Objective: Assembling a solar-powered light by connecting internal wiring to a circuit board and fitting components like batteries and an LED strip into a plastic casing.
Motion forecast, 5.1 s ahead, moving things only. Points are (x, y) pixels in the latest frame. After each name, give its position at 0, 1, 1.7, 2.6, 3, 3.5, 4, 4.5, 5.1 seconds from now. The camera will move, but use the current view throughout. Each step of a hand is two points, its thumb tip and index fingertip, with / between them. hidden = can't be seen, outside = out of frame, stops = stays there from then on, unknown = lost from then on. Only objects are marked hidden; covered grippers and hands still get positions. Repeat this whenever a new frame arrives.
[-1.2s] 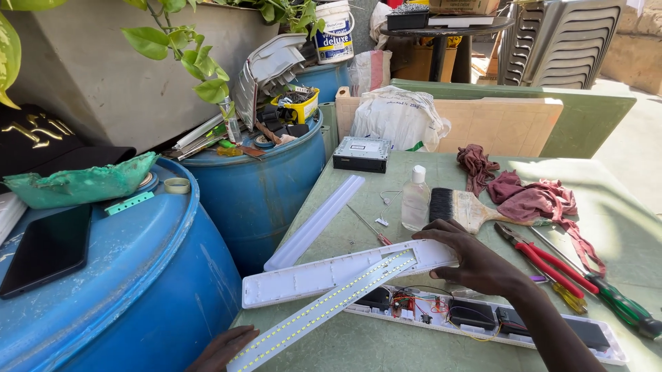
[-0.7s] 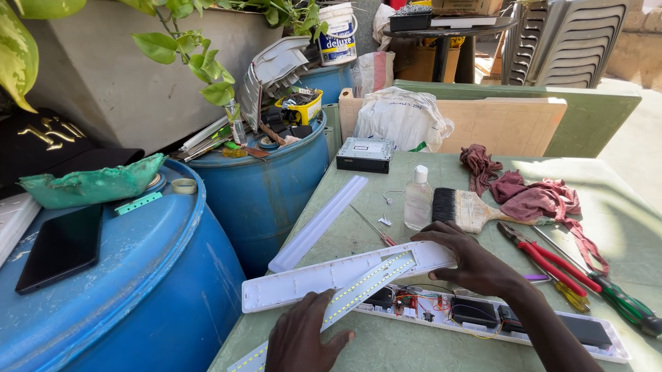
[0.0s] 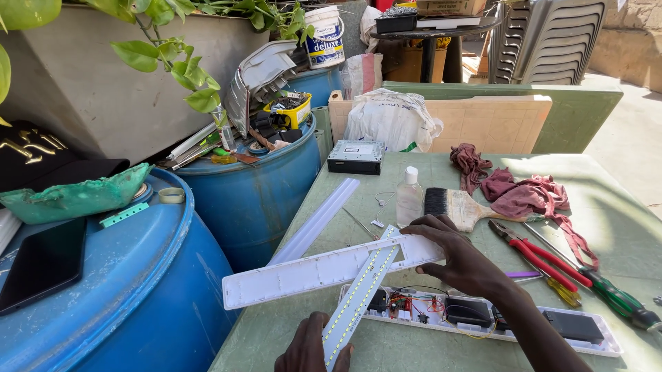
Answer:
white LED strip board: (344, 323) (382, 343) (365, 357) (312, 362) (308, 350) (313, 346) (306, 366) (310, 371) (311, 370)
long white plastic casing cover with rectangular cutout: (334, 269) (364, 278) (352, 274) (349, 290) (346, 299) (348, 290) (352, 284) (353, 287) (352, 290)
left hand: (351, 355)/(329, 324) outside/(361, 358) outside outside/(303, 351) outside/(296, 335) outside/(300, 332) (379, 336)/(370, 319) (382, 342)/(367, 328) (388, 352)/(375, 333)
right hand: (414, 273)/(399, 236) (455, 302)/(445, 258) (433, 324)/(430, 276) (426, 334)/(425, 282) (429, 333)/(421, 284) (426, 327)/(424, 279) (432, 336)/(431, 288) (433, 340)/(438, 293) (430, 339)/(437, 295)

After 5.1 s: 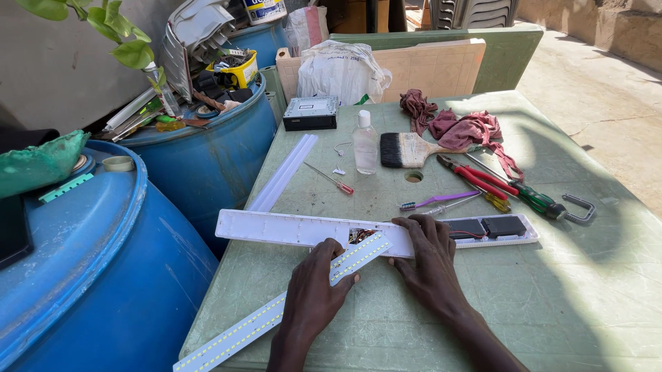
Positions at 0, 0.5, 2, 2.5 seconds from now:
white LED strip board: (287, 304) (338, 251) (358, 217) (376, 214)
long white plastic casing cover with rectangular cutout: (317, 231) (328, 233) (367, 236) (378, 234)
left hand: (354, 277)/(341, 262) (392, 246)/(392, 215) (346, 231)/(345, 203) (318, 231)/(323, 210)
right hand: (390, 260)/(392, 222) (413, 252)/(412, 220) (436, 240)/(431, 213) (434, 239)/(431, 207)

